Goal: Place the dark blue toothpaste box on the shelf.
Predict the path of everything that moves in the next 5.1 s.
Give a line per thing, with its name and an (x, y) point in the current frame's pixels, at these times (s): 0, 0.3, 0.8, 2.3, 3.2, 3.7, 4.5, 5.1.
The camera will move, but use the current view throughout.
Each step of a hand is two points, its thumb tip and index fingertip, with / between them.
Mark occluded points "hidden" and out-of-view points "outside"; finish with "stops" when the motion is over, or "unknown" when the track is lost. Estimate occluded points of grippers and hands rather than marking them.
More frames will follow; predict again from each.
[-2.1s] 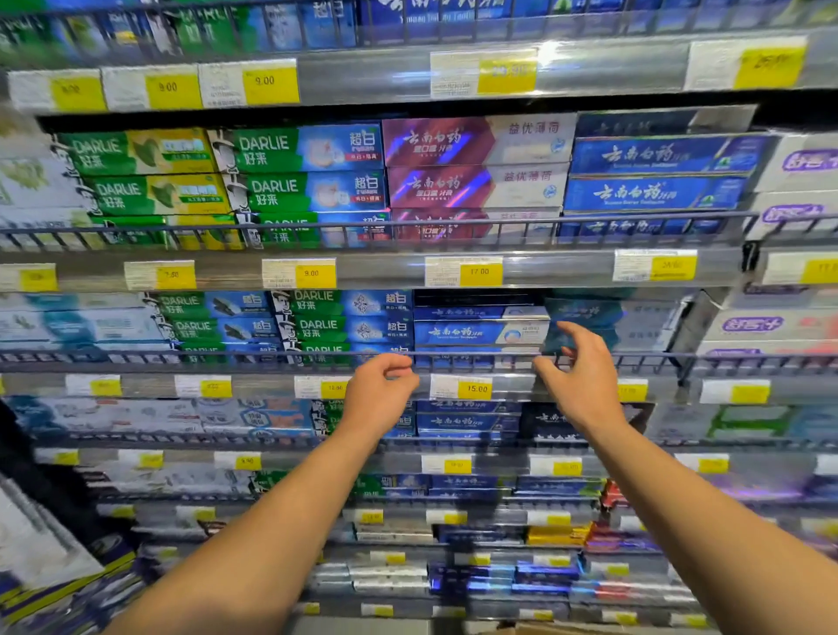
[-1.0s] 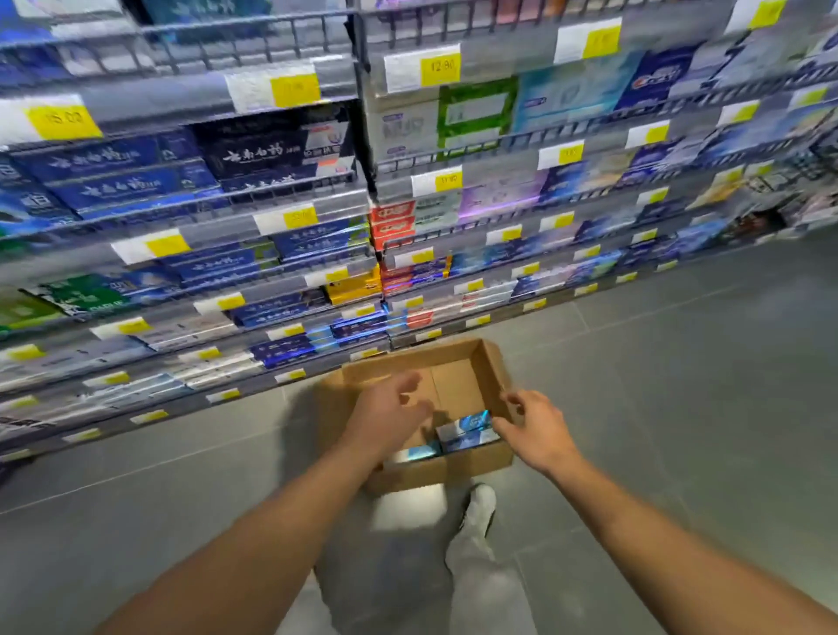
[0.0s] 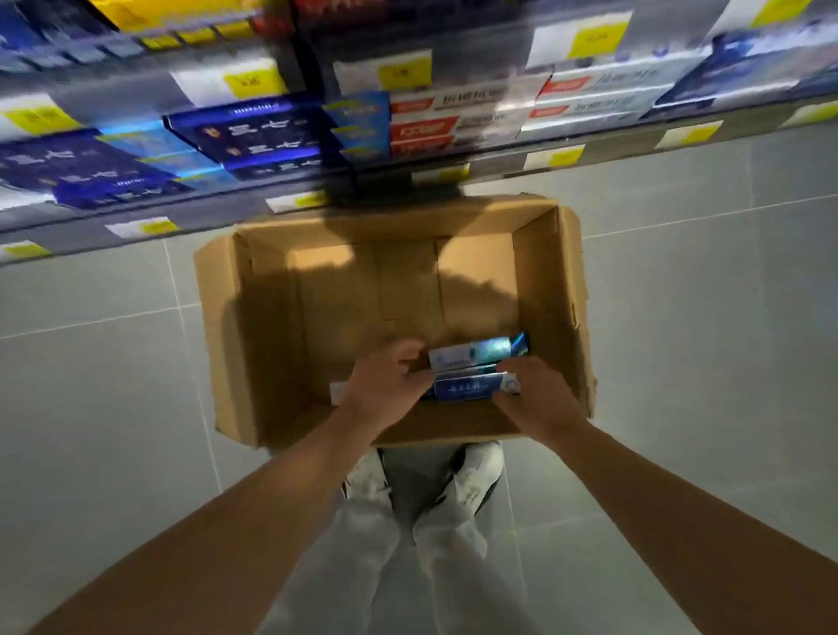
right hand: (497, 388)/(495, 371) (479, 384)/(480, 367) (483, 371)/(483, 357) unknown

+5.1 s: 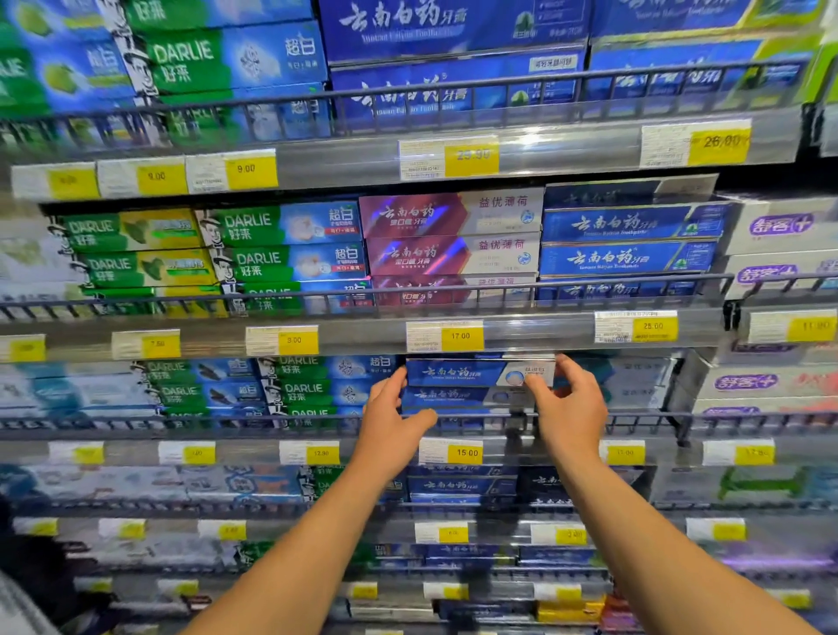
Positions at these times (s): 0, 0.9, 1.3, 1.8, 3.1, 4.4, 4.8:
left hand: (433, 407)/(403, 363) (420, 399)/(397, 367) (420, 417)/(407, 387) (505, 584)/(492, 544) outside outside outside
right hand: (534, 370)/(559, 351) (522, 367)/(539, 352) (537, 380)/(556, 364) (540, 611)/(560, 581) outside outside outside

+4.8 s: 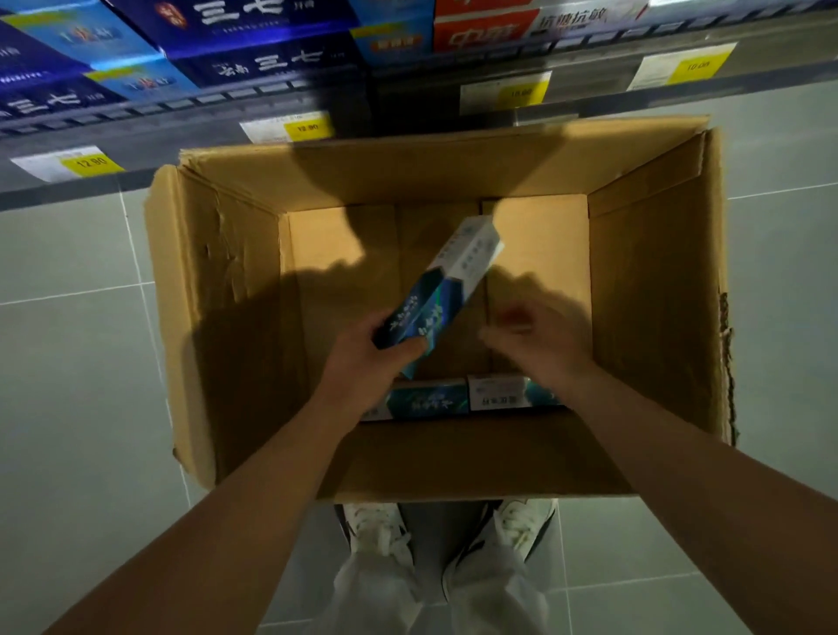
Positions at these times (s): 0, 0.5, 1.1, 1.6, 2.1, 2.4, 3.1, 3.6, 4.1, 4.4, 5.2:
teal and white toothpaste box: (439, 293) (448, 310) (398, 322) hidden hidden hidden hidden hidden hidden hidden hidden
teal and white toothpaste box: (521, 391) (502, 349) (544, 365) hidden hidden hidden hidden hidden hidden hidden hidden
left hand: (427, 340)/(414, 312) (435, 342)/(420, 324) (387, 371)/(371, 342) unknown
right hand: (479, 327)/(489, 308) (501, 364)/(504, 324) (519, 382)/(557, 333) unknown

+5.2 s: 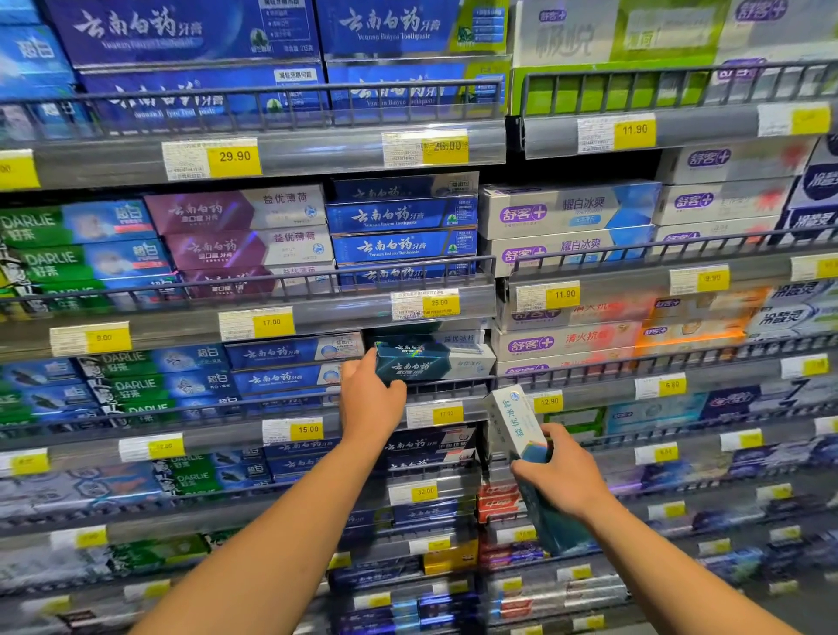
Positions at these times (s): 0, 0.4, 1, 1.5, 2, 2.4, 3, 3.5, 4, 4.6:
teal and white toothpaste box: (538, 466) (535, 469) (479, 434) (473, 462) (443, 464) (440, 429) (447, 388) (429, 362) (431, 362) (423, 363)
left hand: (394, 378)/(373, 345) (410, 411)/(405, 387) (458, 494)/(447, 479) (406, 415)/(408, 401) (376, 427)/(386, 415) (395, 393)/(391, 381) (388, 400)/(379, 390) (379, 392)/(367, 359) (396, 389)/(368, 354) (398, 392)/(367, 358)
right hand: (513, 465)/(529, 436) (509, 468)/(527, 439) (461, 424)/(473, 409) (459, 456)/(442, 438) (457, 453)/(452, 439) (448, 403)/(445, 398) (478, 393)/(506, 371) (477, 375)/(486, 340) (468, 381)/(488, 346) (461, 381)/(483, 346)

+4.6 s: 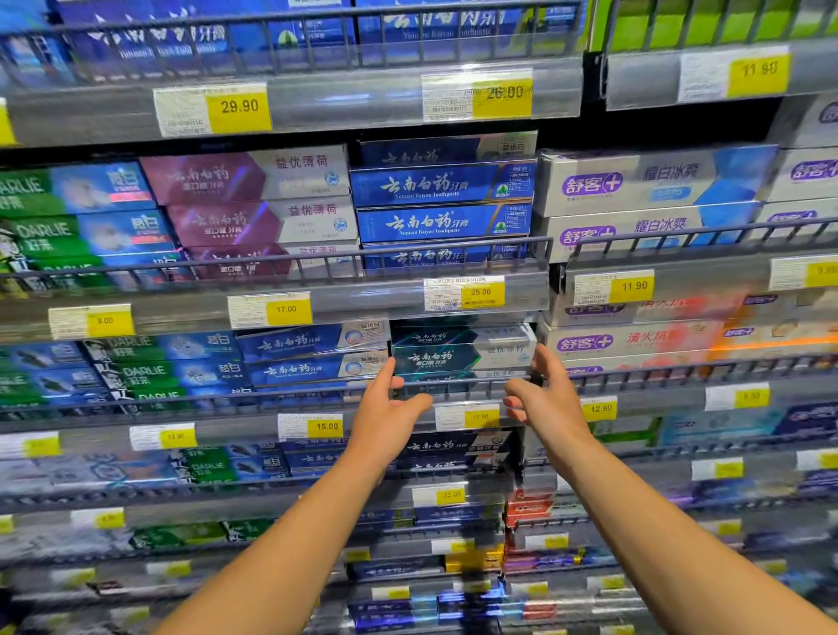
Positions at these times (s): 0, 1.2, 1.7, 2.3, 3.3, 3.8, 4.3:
left hand: (427, 393)/(393, 352) outside/(510, 634) outside outside outside outside outside
right hand: (501, 384)/(527, 342) outside outside outside outside outside outside

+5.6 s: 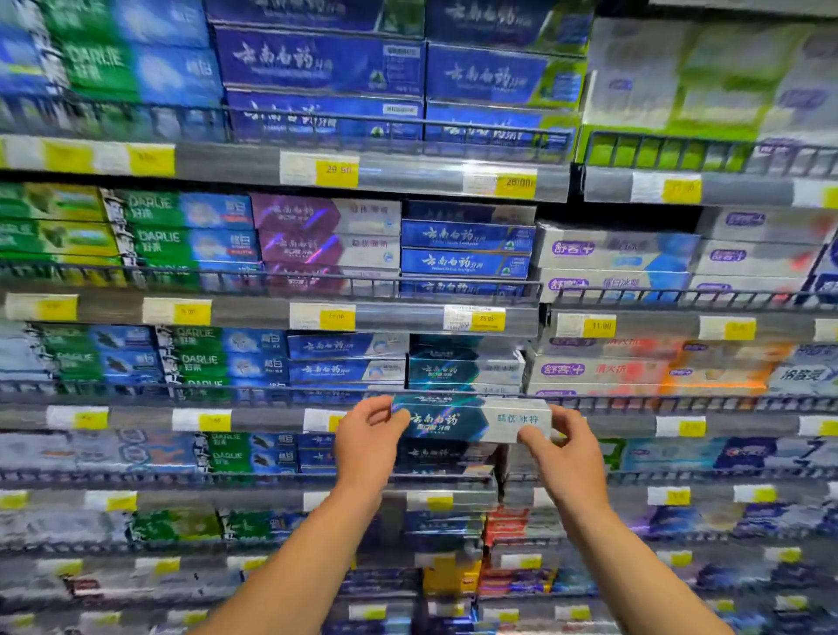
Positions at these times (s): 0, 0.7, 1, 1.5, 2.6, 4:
teal and white toothpaste box: (471, 419) (472, 359) (473, 358) (471, 350) stops
left hand: (407, 411)/(394, 397) (424, 373)/(407, 338) (424, 374)/(409, 339) (430, 368)/(411, 337) (426, 380)/(408, 342) (429, 392)/(425, 346)
right hand: (523, 426)/(539, 408) (515, 370)/(527, 347) (520, 374)/(537, 339) (510, 375)/(529, 344) (493, 395)/(513, 350) (498, 405)/(506, 362)

